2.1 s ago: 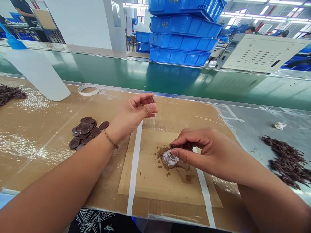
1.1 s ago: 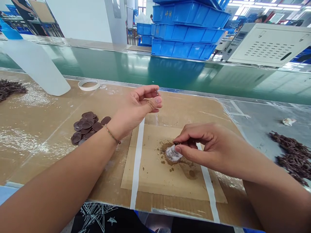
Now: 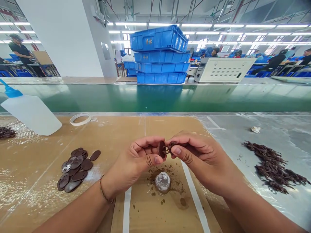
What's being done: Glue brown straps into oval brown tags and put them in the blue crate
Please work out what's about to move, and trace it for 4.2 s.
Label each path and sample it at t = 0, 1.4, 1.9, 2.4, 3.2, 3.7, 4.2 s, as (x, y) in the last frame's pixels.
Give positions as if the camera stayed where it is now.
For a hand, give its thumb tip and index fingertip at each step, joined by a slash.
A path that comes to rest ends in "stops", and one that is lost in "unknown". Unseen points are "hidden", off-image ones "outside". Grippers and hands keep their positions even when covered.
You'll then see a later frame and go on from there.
oval brown tag: (162, 149) (157, 153) (156, 153) (154, 154) (149, 155) hidden hidden
small brown strap: (170, 148) (164, 153) (162, 154) (160, 154) (167, 150) (169, 151) (164, 151)
left hand: (168, 158)/(167, 140) (165, 158)/(159, 147) unknown
right hand: (170, 147)/(165, 147) (159, 153)/(161, 162) unknown

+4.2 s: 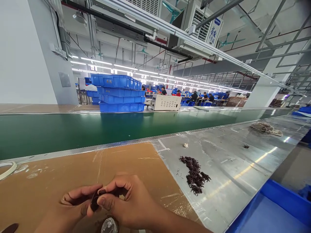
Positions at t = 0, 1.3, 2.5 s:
right hand: (89, 208)/(96, 205) (89, 208)/(96, 210) (98, 197)/(97, 209)

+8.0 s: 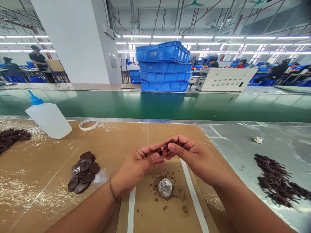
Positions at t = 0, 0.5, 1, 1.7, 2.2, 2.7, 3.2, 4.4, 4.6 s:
oval brown tag: (160, 152) (144, 139) (138, 135) (139, 135) (140, 135) (142, 136) (143, 136) (160, 154) (162, 156)
small brown strap: (166, 148) (169, 165) (164, 181) (164, 179) (165, 178) (163, 181) (173, 168) (166, 152) (166, 153)
left hand: (164, 153)/(167, 145) (147, 142)/(145, 132) (142, 138)/(139, 130) (143, 139)/(140, 131) (143, 140)/(141, 131) (146, 141)/(143, 132) (147, 142)/(145, 132) (163, 163)/(163, 147) (165, 164)/(165, 148)
right hand: (166, 144)/(163, 149) (169, 163)/(166, 166) (162, 179)/(167, 185) (164, 178)/(168, 184) (165, 178)/(168, 182) (163, 182)/(168, 188) (169, 165)/(173, 167) (167, 147)/(165, 151) (166, 150)/(164, 153)

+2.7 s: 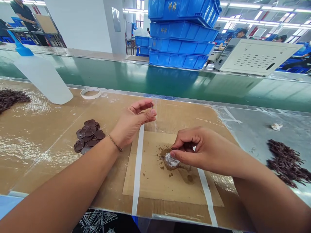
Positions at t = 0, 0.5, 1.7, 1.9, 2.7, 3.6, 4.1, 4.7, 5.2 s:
oval brown tag: (153, 105) (155, 105) (175, 124) (177, 126) (175, 126) stops
small brown strap: (173, 152) (189, 139) (185, 120) (184, 122) (179, 123) stops
left hand: (157, 111)/(154, 101) (159, 112)/(157, 101) (179, 132)/(179, 117) (181, 134)/(181, 119) (181, 132)/(178, 118) stops
right hand: (172, 153)/(177, 158) (185, 135)/(188, 139) (188, 115)/(183, 120) (186, 118)/(181, 122) (180, 122)/(176, 123) (176, 123)/(176, 129) (176, 122)/(176, 129) (174, 124)/(177, 129) (175, 122)/(177, 130)

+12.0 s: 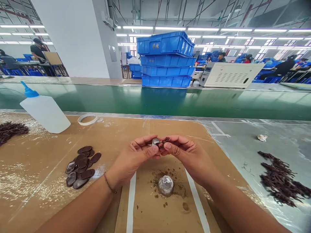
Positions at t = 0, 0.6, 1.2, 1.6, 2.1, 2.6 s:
oval brown tag: (155, 142) (143, 133) (141, 131) (141, 131) (141, 131) (153, 141)
small brown strap: (165, 141) (168, 170) (163, 175) (163, 173) (165, 175) (176, 151)
left hand: (160, 146)/(159, 136) (148, 138)/(146, 127) (147, 136)/(144, 127) (147, 135)/(145, 128) (148, 135)/(145, 128) (156, 145)/(157, 133)
right hand: (164, 146)/(161, 140) (167, 168)/(168, 172) (162, 178)/(166, 185) (163, 177)/(166, 183) (163, 179)/(169, 186) (177, 146)/(176, 150)

